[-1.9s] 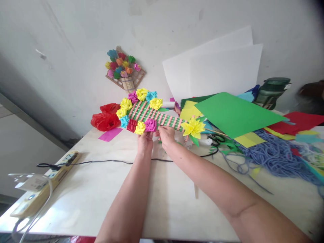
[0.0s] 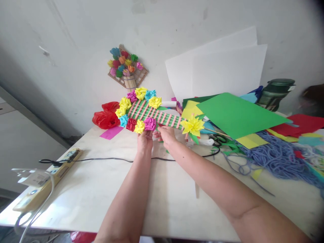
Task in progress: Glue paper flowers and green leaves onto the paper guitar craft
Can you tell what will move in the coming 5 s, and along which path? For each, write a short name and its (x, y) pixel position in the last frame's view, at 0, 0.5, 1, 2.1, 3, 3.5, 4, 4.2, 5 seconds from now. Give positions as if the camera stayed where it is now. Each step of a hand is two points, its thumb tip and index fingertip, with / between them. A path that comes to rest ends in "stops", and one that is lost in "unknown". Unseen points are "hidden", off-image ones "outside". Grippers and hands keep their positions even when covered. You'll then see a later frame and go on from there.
right hand: (158, 127)/(156, 129) (158, 126)/(157, 129) (158, 127)/(156, 128) (160, 125)/(157, 126) (163, 124)/(157, 127) (159, 127)/(157, 128) (160, 126)/(157, 129) (160, 125)/(158, 129) (164, 121)/(160, 126)

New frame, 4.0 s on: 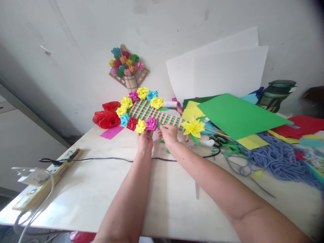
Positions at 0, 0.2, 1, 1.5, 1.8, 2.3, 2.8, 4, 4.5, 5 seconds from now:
right hand: (160, 126)/(157, 130) (161, 126)/(158, 129) (165, 121)/(160, 126) (160, 126)/(160, 127) (159, 127)/(159, 128) (160, 127)/(159, 127) (160, 127)/(160, 127) (162, 125)/(159, 129) (160, 123)/(157, 125) (160, 124)/(161, 123)

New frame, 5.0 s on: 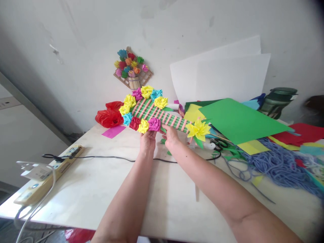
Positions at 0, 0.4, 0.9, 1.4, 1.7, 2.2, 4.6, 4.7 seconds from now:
paper guitar craft with flowers: (154, 114) (155, 114) (149, 114) (149, 114) (150, 114) (152, 115) (147, 115) (147, 115)
right hand: (162, 125)/(163, 124) (163, 124)/(164, 124) (163, 125)/(162, 131) (163, 127)/(159, 123) (163, 132)/(158, 125) (162, 129)/(159, 125) (161, 126)/(161, 126) (163, 123)/(162, 123)

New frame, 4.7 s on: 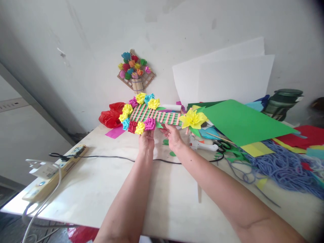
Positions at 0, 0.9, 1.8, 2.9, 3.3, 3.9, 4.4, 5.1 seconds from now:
paper guitar craft with flowers: (150, 116) (155, 116) (162, 117) (162, 124) (161, 126) (155, 124) (142, 118) (143, 119)
left hand: (149, 128)/(146, 123) (154, 128)/(149, 124) (133, 131)/(136, 127) (132, 129)/(138, 127) (136, 130)/(139, 129) (138, 134)/(136, 130) (132, 135)/(129, 133) (137, 141)/(132, 140)
right hand: (165, 124)/(164, 124) (172, 122)/(172, 119) (185, 118)/(185, 116) (181, 110)/(181, 107) (179, 108)/(180, 106) (171, 102)/(170, 104) (174, 109)/(169, 110) (168, 133)/(169, 121)

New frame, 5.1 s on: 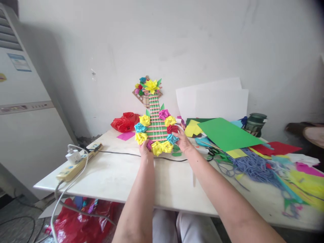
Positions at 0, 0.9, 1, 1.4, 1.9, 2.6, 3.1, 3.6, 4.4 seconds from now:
paper guitar craft with flowers: (156, 124) (163, 121) (164, 122) (165, 123) (165, 125) (168, 123) (167, 122) (158, 117) (155, 120)
left hand: (149, 139)/(145, 139) (153, 135)/(150, 133) (154, 135)/(151, 134) (148, 133)/(152, 133) (148, 136)/(151, 134) (156, 137)/(155, 134) (157, 139)/(154, 134) (154, 135)/(151, 131) (153, 136)/(150, 133)
right hand: (173, 133)/(174, 126) (177, 129)/(176, 128) (178, 128)/(177, 128) (177, 129)/(178, 127) (178, 129)/(179, 127) (182, 128)/(182, 125) (181, 126)/(180, 123) (177, 127)/(177, 121) (180, 143)/(179, 143)

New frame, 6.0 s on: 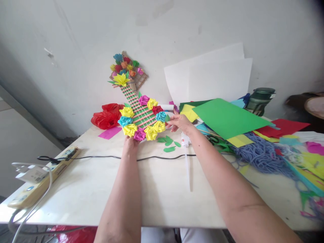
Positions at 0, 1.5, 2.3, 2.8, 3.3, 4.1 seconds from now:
paper guitar craft with flowers: (140, 113) (142, 113) (149, 114) (153, 115) stops
green paper leaf: (168, 118) (171, 124) (179, 111) (178, 113) stops
right hand: (167, 123)/(169, 122) (172, 124)/(171, 122) (179, 111)/(180, 110) (180, 113)/(178, 111) stops

